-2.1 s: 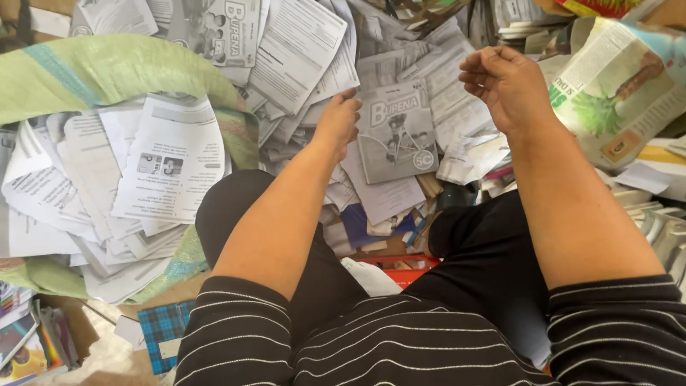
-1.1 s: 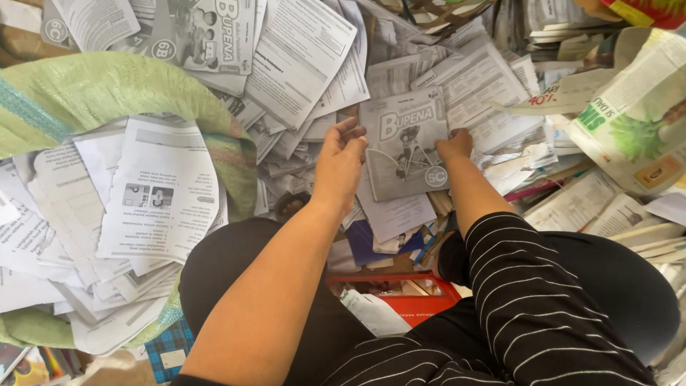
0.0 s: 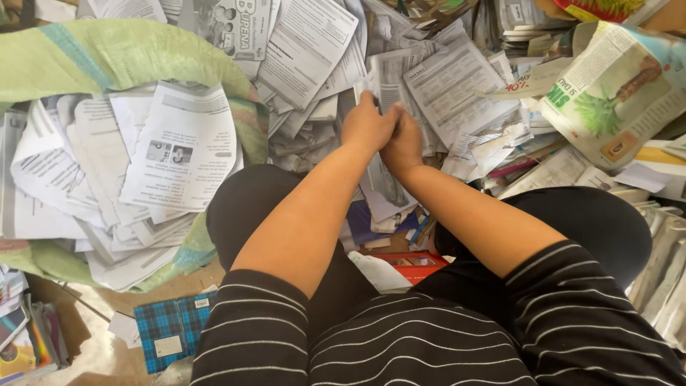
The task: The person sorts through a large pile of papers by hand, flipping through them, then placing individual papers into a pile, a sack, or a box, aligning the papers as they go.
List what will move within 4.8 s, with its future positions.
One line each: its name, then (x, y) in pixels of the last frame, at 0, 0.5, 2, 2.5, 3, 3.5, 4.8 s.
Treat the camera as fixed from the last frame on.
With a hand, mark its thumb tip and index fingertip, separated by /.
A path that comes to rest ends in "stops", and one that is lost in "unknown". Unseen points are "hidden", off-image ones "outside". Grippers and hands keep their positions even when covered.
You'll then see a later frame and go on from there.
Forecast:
grey Bupena workbook: (384, 123) (396, 137) (403, 129) (432, 110) (423, 122) (423, 133) (420, 133)
left hand: (403, 108)/(369, 101) (398, 96)/(393, 71) (399, 121)/(384, 99) (403, 159)/(416, 142) (417, 117)/(416, 91) (417, 114)/(414, 103) (415, 115)/(413, 101)
right hand: (375, 125)/(386, 125) (479, 110)/(477, 112) (454, 94)/(449, 98) (451, 111)/(446, 96) (425, 129)/(432, 89) stops

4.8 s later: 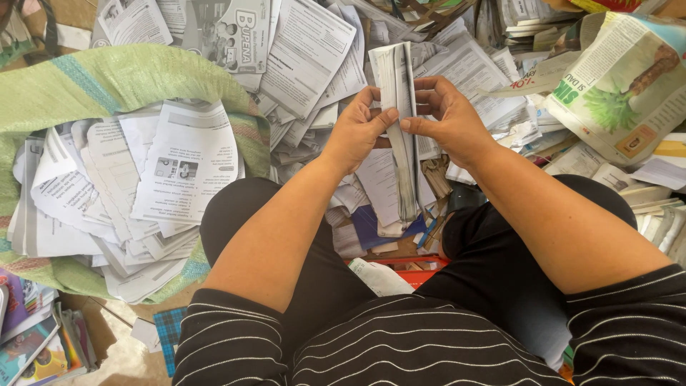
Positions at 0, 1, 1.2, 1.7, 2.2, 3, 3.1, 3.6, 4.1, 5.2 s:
grey Bupena workbook: (399, 127) (410, 103) (417, 114) (393, 107) (388, 107) (374, 105) (364, 95) (309, 88) (308, 100) (291, 131)
printed pages with grey bands: hidden hidden hidden hidden hidden (435, 162) (438, 162) (410, 110) (440, 137) (421, 78)
left hand: (395, 111)/(394, 98) (369, 105)/(368, 84) (358, 97)/(357, 77) (341, 98)/(341, 80) (340, 74)/(322, 83) (326, 71)/(320, 85) (312, 66)/(309, 81) (254, 64)/(268, 75) (220, 62)/(235, 85) (224, 97)/(232, 99)
right hand: (404, 124)/(410, 88) (468, 53)/(476, 31) (450, 79)/(464, 48) (454, 78)/(454, 71) (459, 65)/(459, 68) (461, 54)/(460, 57) (468, 52)/(466, 58) (452, 84)/(446, 91) (480, 85)/(483, 89) (476, 63)/(483, 59)

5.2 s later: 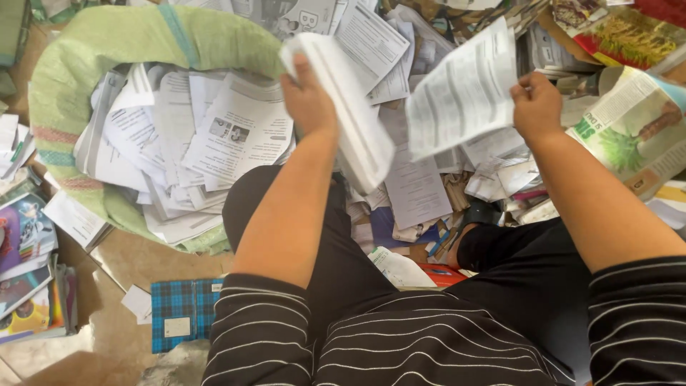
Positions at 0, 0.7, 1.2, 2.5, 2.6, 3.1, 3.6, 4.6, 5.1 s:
grey Bupena workbook: (343, 107) (404, 110) (443, 111) (454, 104) (453, 104) (451, 105) (450, 106) (446, 103) (462, 76)
printed pages with grey bands: (463, 91) (303, 30) stops
left hand: (296, 57)/(295, 66) (401, 70)/(399, 76) (455, 91)/(450, 90) (464, 78)/(456, 80) (464, 77)/(456, 79) (462, 78)/(456, 79) (461, 79)/(455, 80) (450, 82)/(446, 76) (427, 59)/(418, 52)
right hand: (514, 88)/(520, 85) (429, 79)/(426, 71) (451, 122)/(462, 87) (463, 101)/(469, 82) (463, 100)/(468, 81) (462, 101)/(467, 83) (459, 105)/(468, 84) (460, 103)/(464, 83) (513, 75)/(551, 51)

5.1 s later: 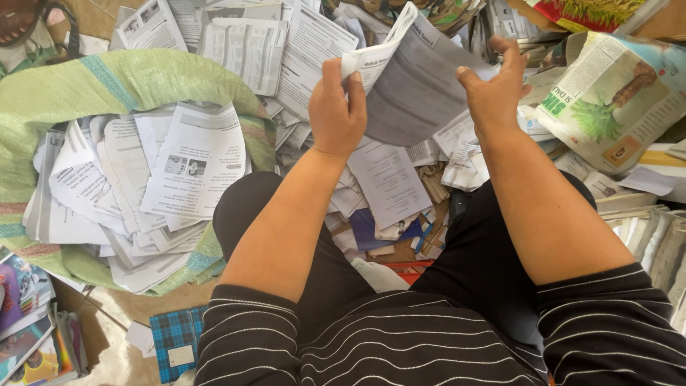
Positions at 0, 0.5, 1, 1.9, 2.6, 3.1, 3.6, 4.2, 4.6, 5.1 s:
grey Bupena workbook: (402, 80) (390, 106) (391, 119) (345, 94) (290, 73) (264, 114) (372, 159) (373, 164) (370, 111) (396, 115)
printed pages with grey bands: hidden hidden hidden (429, 104) (480, 94) (558, 58) (398, 40) (286, 8) (273, 52) (273, 52)
left hand: (357, 73)/(347, 67) (360, 84)/(354, 72) (378, 93)/(337, 72) (310, 53)/(313, 65) (179, 52)/(194, 51) (161, 80)/(183, 68) (365, 99)/(361, 108) (384, 126)/(379, 123) (386, 109)/(381, 102) (398, 116)/(395, 113)
right hand: (458, 69)/(493, 37) (457, 61)/(460, 43) (461, 71)/(463, 66) (472, 65)/(467, 76) (585, 57)/(580, 57) (652, 63)/(649, 61) (412, 45)/(410, 47) (319, 52)/(321, 14) (405, 118)/(407, 91) (403, 135)/(406, 96)

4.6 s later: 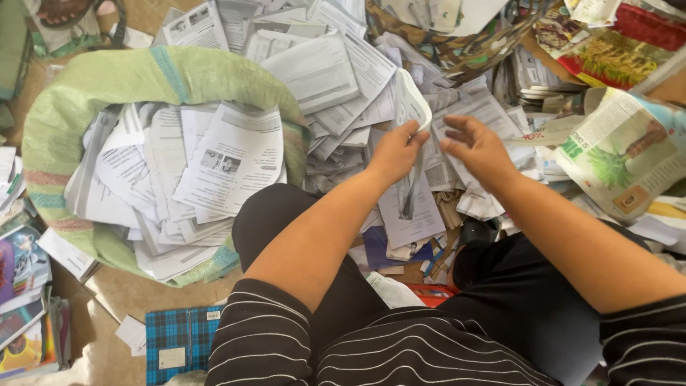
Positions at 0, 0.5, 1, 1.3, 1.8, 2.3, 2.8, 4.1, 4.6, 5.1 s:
grey Bupena workbook: (409, 134) (436, 140) (435, 143) (434, 145) (433, 146) (432, 147) (431, 147) (438, 145) (418, 131) (371, 104)
white pages with text paragraphs: hidden hidden hidden hidden hidden hidden hidden hidden (474, 184) (443, 137)
left hand: (427, 134)/(421, 127) (440, 141)/(436, 138) (438, 136)/(437, 135) (438, 137)/(435, 135) (438, 138)/(435, 137) (437, 139)/(434, 138) (437, 139)/(434, 135) (440, 126)/(406, 107) (404, 101)/(379, 108) (312, 62)/(302, 77)
right hand: (444, 145)/(447, 120) (441, 160)/(447, 124) (442, 155)/(448, 126) (443, 155)/(449, 131) (445, 155)/(449, 130) (444, 155)/(448, 132) (438, 157)/(450, 128) (496, 112)/(493, 117) (509, 106)/(502, 110) (492, 126)/(490, 126)

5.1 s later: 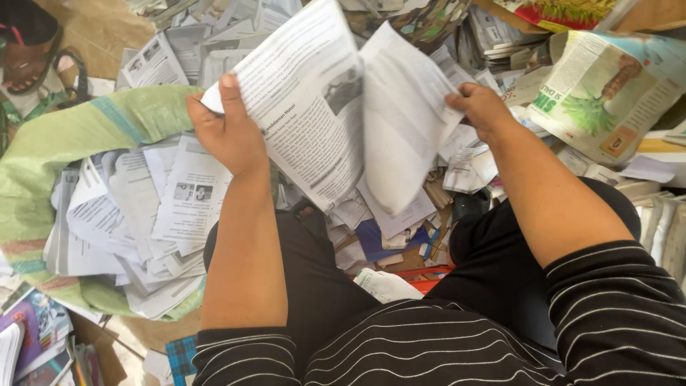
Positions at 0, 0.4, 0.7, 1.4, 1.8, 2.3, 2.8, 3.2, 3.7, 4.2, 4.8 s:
grey Bupena workbook: (300, 107) (298, 114) (286, 113) (349, 176) (346, 142) (354, 112) (360, 117) (368, 101) (376, 112) (371, 116) (392, 97)
white pages with text paragraphs: (402, 118) (422, 134) (449, 132) (346, 57) (287, 52) (231, 79) stops
left hand: (225, 81)/(224, 96) (222, 81)/(220, 103) (184, 86)/(194, 105) (342, 113)/(325, 119) (355, 114)/(338, 122) (344, 92)/(340, 101) (372, 89)/(364, 93) (370, 93)/(370, 83) (368, 96)/(371, 88) (370, 100)/(372, 91) (359, 105)/(355, 96)
right hand: (447, 97)/(446, 97) (470, 93)/(472, 92) (509, 107)/(514, 106) (396, 39)/(396, 28) (320, 37)/(321, 31) (375, 103)/(376, 85) (393, 123)/(380, 94) (384, 125)/(376, 95) (381, 111)/(384, 91) (383, 112)/(383, 97) (442, 73)/(457, 45)

